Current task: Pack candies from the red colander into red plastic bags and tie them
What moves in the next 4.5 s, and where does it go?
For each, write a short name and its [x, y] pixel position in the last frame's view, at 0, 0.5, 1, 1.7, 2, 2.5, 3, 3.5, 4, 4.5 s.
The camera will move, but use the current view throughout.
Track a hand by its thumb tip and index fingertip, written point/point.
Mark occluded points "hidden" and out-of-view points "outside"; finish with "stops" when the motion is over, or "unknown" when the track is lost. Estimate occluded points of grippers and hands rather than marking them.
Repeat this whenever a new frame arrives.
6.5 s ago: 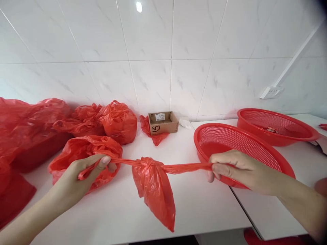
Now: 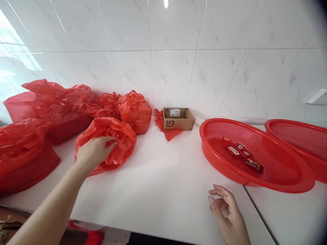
small red plastic bag: hidden hidden [180, 215] [194, 189] [182, 188] [177, 191] [177, 188] [192, 194] [187, 193] [188, 195]
right hand: [211, 197]/[214, 187] [212, 199]/[213, 189] [199, 204]/[196, 180] [242, 187]/[230, 173] [239, 211]/[226, 204] [195, 201]/[187, 198] [191, 194]/[182, 184] [191, 204]/[185, 170] [219, 152]/[211, 143] [231, 161]/[227, 154]

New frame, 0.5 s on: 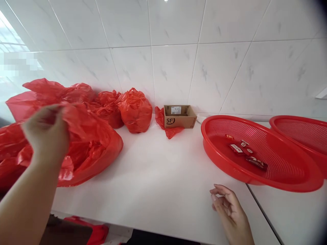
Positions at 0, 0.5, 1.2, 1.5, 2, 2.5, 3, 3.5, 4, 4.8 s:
small red plastic bag: hidden [181, 213] [195, 188] [183, 187] [177, 189] [177, 187] [193, 193] [188, 192] [189, 193] [188, 189]
red candy packet with rectangular white label: [237, 148] [237, 148] [237, 148] [237, 148] [237, 148] [237, 148] [237, 148] [235, 149] [233, 150] [230, 150]
right hand: [213, 198]/[215, 188] [200, 203]/[198, 179] [245, 186]/[232, 172] [242, 211]/[228, 204] [196, 199]/[188, 196] [192, 193]/[183, 183] [192, 203]/[186, 168] [221, 150]/[212, 141] [233, 159]/[230, 152] [233, 156]/[231, 151]

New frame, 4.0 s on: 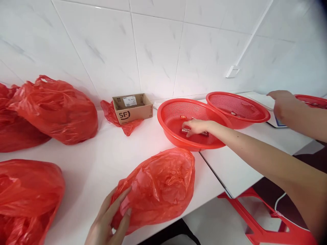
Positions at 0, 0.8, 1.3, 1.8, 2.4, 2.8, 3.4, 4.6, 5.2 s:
small red plastic bag: [156, 189] [154, 185] [150, 181] [149, 180] [150, 181] [150, 183] [151, 181] stops
red candy packet with rectangular white label: [186, 129] [184, 130] [156, 166] stops
dark red candy packet: [204, 133] hidden hidden hidden [190, 126] [169, 152] [165, 181] stops
red candy packet with round white label: [197, 127] [197, 127] [197, 127] [197, 127] [197, 127] [197, 127] hidden [153, 182] [153, 182]
left hand: [130, 208]/[132, 187] [127, 202]/[127, 183] [126, 201]/[121, 180] [124, 203]/[120, 181] [116, 210]/[112, 188] [119, 208]/[116, 187] [118, 210]/[114, 191] [113, 214]/[112, 199] [114, 212]/[113, 202]
right hand: [187, 137]/[184, 132] [186, 135]/[185, 131] [174, 141]/[172, 133] unknown

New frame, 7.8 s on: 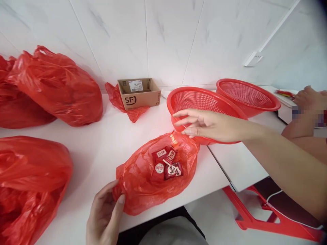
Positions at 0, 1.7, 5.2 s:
small red plastic bag: [157, 171] [171, 162] [127, 160]
left hand: [123, 196]/[117, 182] [131, 107]/[110, 60] unknown

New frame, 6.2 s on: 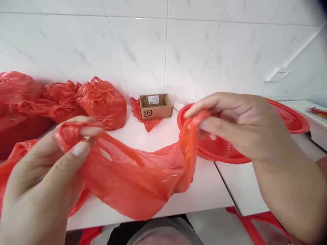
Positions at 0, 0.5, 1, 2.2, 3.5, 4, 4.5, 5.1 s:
small red plastic bag: [141, 180] [141, 171] [141, 161] [150, 170] [154, 174] [157, 164] stops
right hand: [196, 119]/[187, 119] [153, 124]/[143, 113] [150, 140]/[149, 134] [166, 107]/[163, 117] [156, 155]/[158, 154] [162, 145]/[161, 147] [161, 145]/[161, 146] [162, 144]/[163, 149]

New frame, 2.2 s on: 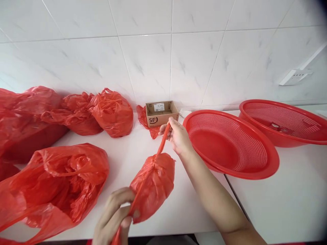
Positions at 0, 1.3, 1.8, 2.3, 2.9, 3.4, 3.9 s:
small red plastic bag: [153, 184] [158, 185] [162, 174] [163, 175] [161, 176] [149, 182] [154, 178]
left hand: [131, 214]/[139, 214] [145, 169]/[149, 173] [154, 164]/[153, 163] [155, 164]/[154, 162] [151, 159]/[152, 165] [121, 152]/[122, 164] [135, 151]/[137, 150]
right hand: [171, 117]/[167, 127] [161, 165]/[163, 163] [167, 154]/[167, 156] [167, 154]/[167, 155] [168, 153]/[169, 158] [163, 169]/[172, 178] [175, 162]/[182, 169]

